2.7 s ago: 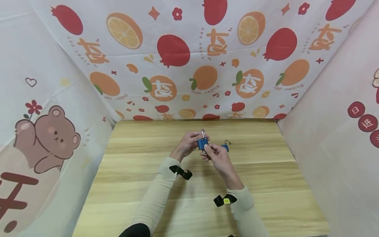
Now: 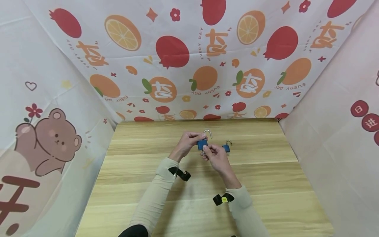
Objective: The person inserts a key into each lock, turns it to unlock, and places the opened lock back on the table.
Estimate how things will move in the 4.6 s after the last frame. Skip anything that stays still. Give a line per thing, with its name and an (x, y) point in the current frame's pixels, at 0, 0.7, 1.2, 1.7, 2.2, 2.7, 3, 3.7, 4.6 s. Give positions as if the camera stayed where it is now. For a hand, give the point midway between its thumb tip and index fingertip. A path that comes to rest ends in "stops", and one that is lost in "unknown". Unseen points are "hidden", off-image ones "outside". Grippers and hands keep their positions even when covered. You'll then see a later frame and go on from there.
blue padlock with key inserted: (203, 144) (203, 144) (204, 142) (206, 141) (206, 141) (207, 144) (207, 145) (207, 149) (207, 150)
left hand: (196, 137) (196, 136) (194, 134) (192, 138) (194, 139) (194, 143) (194, 145) (194, 148) (195, 150)

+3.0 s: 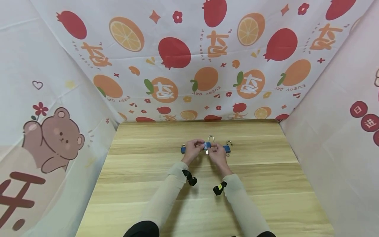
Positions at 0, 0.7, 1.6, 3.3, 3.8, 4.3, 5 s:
right hand: (199, 148) (200, 152) (199, 153) (202, 150) (204, 146) (203, 139) (206, 140)

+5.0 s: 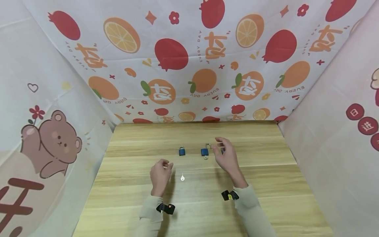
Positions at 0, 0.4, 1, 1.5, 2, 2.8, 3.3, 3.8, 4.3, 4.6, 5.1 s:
small silver key: (182, 178) (182, 178) (182, 178) (182, 177) (182, 175) (183, 176) (182, 172) (182, 165) (182, 157) (184, 152) (186, 147)
left hand: (161, 164) (169, 178) (171, 182) (172, 179) (171, 179) (171, 178) (171, 175) (171, 166) (172, 159) (174, 155) (175, 151)

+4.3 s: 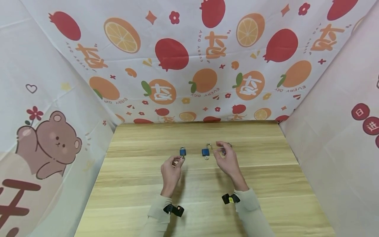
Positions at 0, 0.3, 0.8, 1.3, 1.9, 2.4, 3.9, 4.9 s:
small silver key: (183, 157) (184, 152) (186, 147) (189, 145) (193, 144) (196, 144) (198, 142) (203, 141)
left hand: (173, 159) (175, 155) (176, 150) (178, 148) (183, 148) (186, 147) (188, 146) (176, 144)
right hand: (205, 147) (206, 147) (202, 146) (198, 145) (193, 145) (189, 146) (189, 144) (194, 142)

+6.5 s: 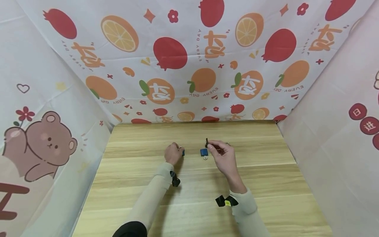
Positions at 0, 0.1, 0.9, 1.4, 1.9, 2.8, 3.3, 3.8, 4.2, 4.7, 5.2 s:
blue padlock: (183, 153) (183, 153) (183, 152) (184, 152) (181, 150) (181, 142) (185, 137) (188, 135) (190, 136) (192, 137) (195, 137)
small silver key: (207, 143) (207, 143) (208, 142) (210, 143) (210, 143) (207, 143) (207, 143) (206, 142) (204, 143) (199, 144) (198, 145)
left hand: (170, 149) (171, 150) (172, 152) (172, 152) (172, 152) (169, 138) (173, 132) (175, 130) (178, 130) (181, 130) (183, 131)
right hand: (197, 145) (198, 145) (199, 144) (200, 145) (201, 145) (198, 145) (197, 145) (196, 145) (194, 145) (190, 148) (189, 147)

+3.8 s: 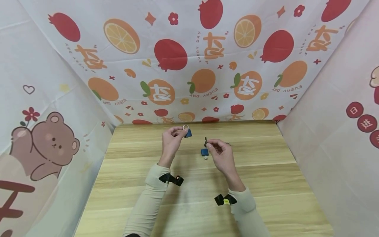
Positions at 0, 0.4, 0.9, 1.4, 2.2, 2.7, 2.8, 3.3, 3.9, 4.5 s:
blue padlock: (188, 133) (191, 133) (193, 134) (196, 134) (198, 135) (199, 136) (199, 136) (201, 137) (199, 134) (199, 134)
small silver key: (206, 142) (204, 142) (200, 144) (199, 144) (200, 144) (200, 143) (200, 143) (201, 143) (200, 141) (200, 140)
left hand: (176, 130) (178, 129) (181, 130) (184, 131) (186, 132) stops
right hand: (196, 144) (195, 144) (191, 147) (190, 146) stops

